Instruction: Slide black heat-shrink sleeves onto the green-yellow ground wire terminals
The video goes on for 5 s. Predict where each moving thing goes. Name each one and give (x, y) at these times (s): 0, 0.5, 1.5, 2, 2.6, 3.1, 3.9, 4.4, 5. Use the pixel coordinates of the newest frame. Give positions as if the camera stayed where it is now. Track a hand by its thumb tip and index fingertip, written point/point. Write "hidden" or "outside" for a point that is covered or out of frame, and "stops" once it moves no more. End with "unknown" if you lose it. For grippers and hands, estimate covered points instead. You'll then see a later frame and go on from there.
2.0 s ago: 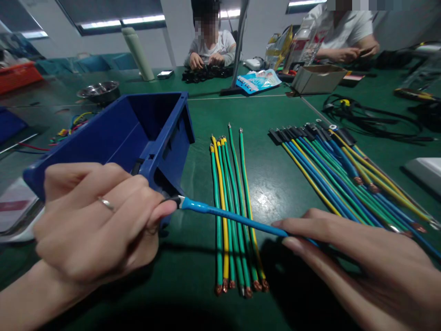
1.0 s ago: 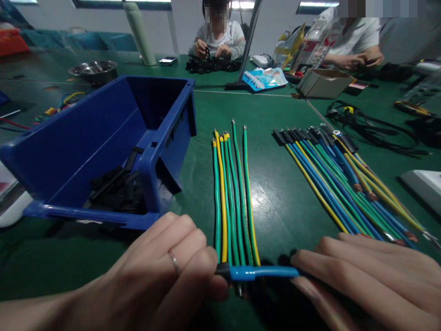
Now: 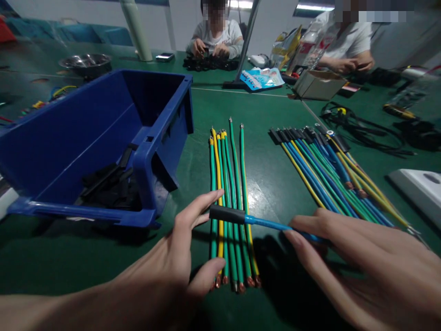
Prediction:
blue cable with ring terminal: (303, 234) (304, 239) (271, 251) (275, 238) (274, 241) stops
black heat-shrink sleeve: (227, 214) (238, 224) (229, 250) (236, 233) (236, 237) (236, 238) (236, 239) stops
left hand: (202, 252)/(216, 190) (209, 257)/(232, 211) (215, 261)/(239, 247) (212, 231)/(212, 218) (202, 242)/(213, 224) (198, 255)/(214, 228) (196, 255)/(205, 228) (199, 273)/(220, 228) (212, 248)/(228, 236)
right hand: (295, 233)/(295, 244) (285, 233)/(283, 243) (276, 249)/(268, 251) (281, 242)/(274, 245) (283, 240)/(275, 247) (282, 243)/(274, 245) (285, 241)/(273, 246) (280, 244)/(274, 243) (284, 243)/(272, 244)

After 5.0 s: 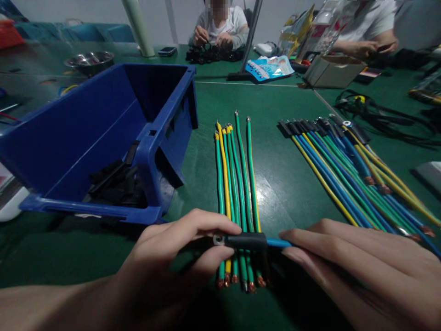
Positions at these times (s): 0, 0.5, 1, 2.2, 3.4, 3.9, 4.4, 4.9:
left hand: (220, 246)/(237, 235) (217, 245)/(232, 233) (215, 249)/(231, 234) (212, 248)/(232, 233) (226, 245)/(233, 232) (221, 243)/(231, 235) (217, 251)/(231, 241) (222, 249)/(233, 240)
right hand: (299, 243)/(286, 244) (299, 245)/(290, 251) (303, 247)/(296, 261) (294, 245)/(285, 246) (299, 245)/(292, 251) (294, 242)/(286, 247) (292, 247)/(284, 250) (291, 242)/(279, 247)

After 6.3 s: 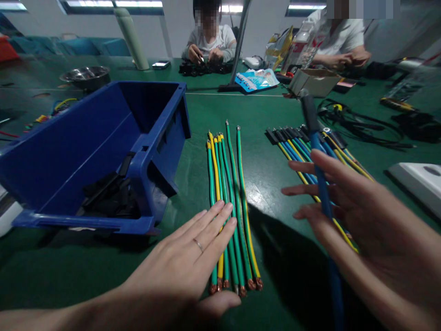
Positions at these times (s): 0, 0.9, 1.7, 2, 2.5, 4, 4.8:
blue cable with ring terminal: (326, 204) (281, 201) (289, 194) (290, 195) (297, 179) (308, 194) (308, 194)
black heat-shrink sleeve: (311, 115) (258, 157) (265, 138) (266, 137) (272, 136) (269, 139) (269, 139)
left hand: (228, 293)/(237, 222) (221, 283)/(237, 226) (221, 274)/(236, 227) (225, 279)/(235, 227) (226, 284)/(233, 228) (229, 283)/(230, 232) (218, 281)/(231, 252)
right hand: (312, 214)/(316, 156) (284, 218)/(293, 237) (280, 206)/(272, 203) (279, 206)/(271, 192) (285, 201)/(283, 187) (242, 289)/(231, 220) (241, 286)/(232, 221)

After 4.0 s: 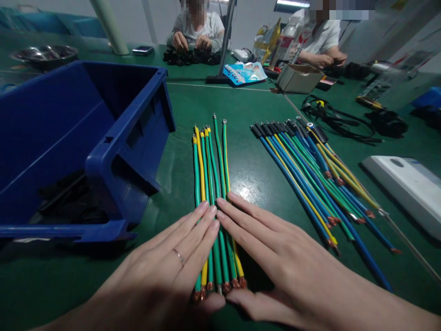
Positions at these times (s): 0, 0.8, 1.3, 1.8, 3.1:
left hand: (213, 282)/(216, 230) (201, 283)/(216, 250) (191, 292)/(219, 260) (200, 274)/(223, 247) (211, 283)/(212, 222)
right hand: (226, 288)/(216, 217) (225, 286)/(217, 218) (224, 283)/(215, 216) (231, 279)/(219, 218) (227, 278)/(215, 218)

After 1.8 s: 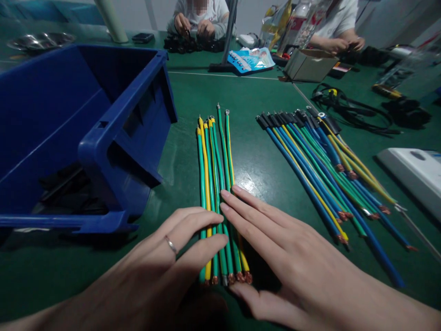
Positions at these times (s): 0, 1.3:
left hand: (204, 267)/(227, 240) (215, 275)/(215, 215)

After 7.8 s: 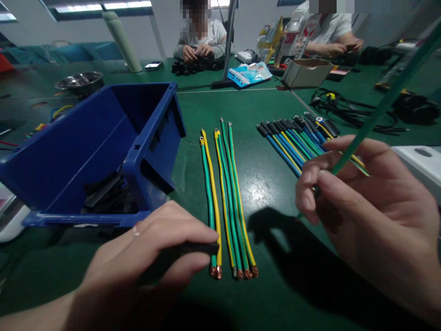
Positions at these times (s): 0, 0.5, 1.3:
green-yellow ground wire: (386, 103) (262, 180) (276, 205)
black heat-shrink sleeve: (201, 248) (208, 220) (206, 217)
left hand: (192, 236)/(211, 231) (201, 225)/(210, 214) (196, 256)/(212, 209)
right hand: (316, 171)/(328, 149) (290, 201)/(277, 193) (281, 205)/(271, 195)

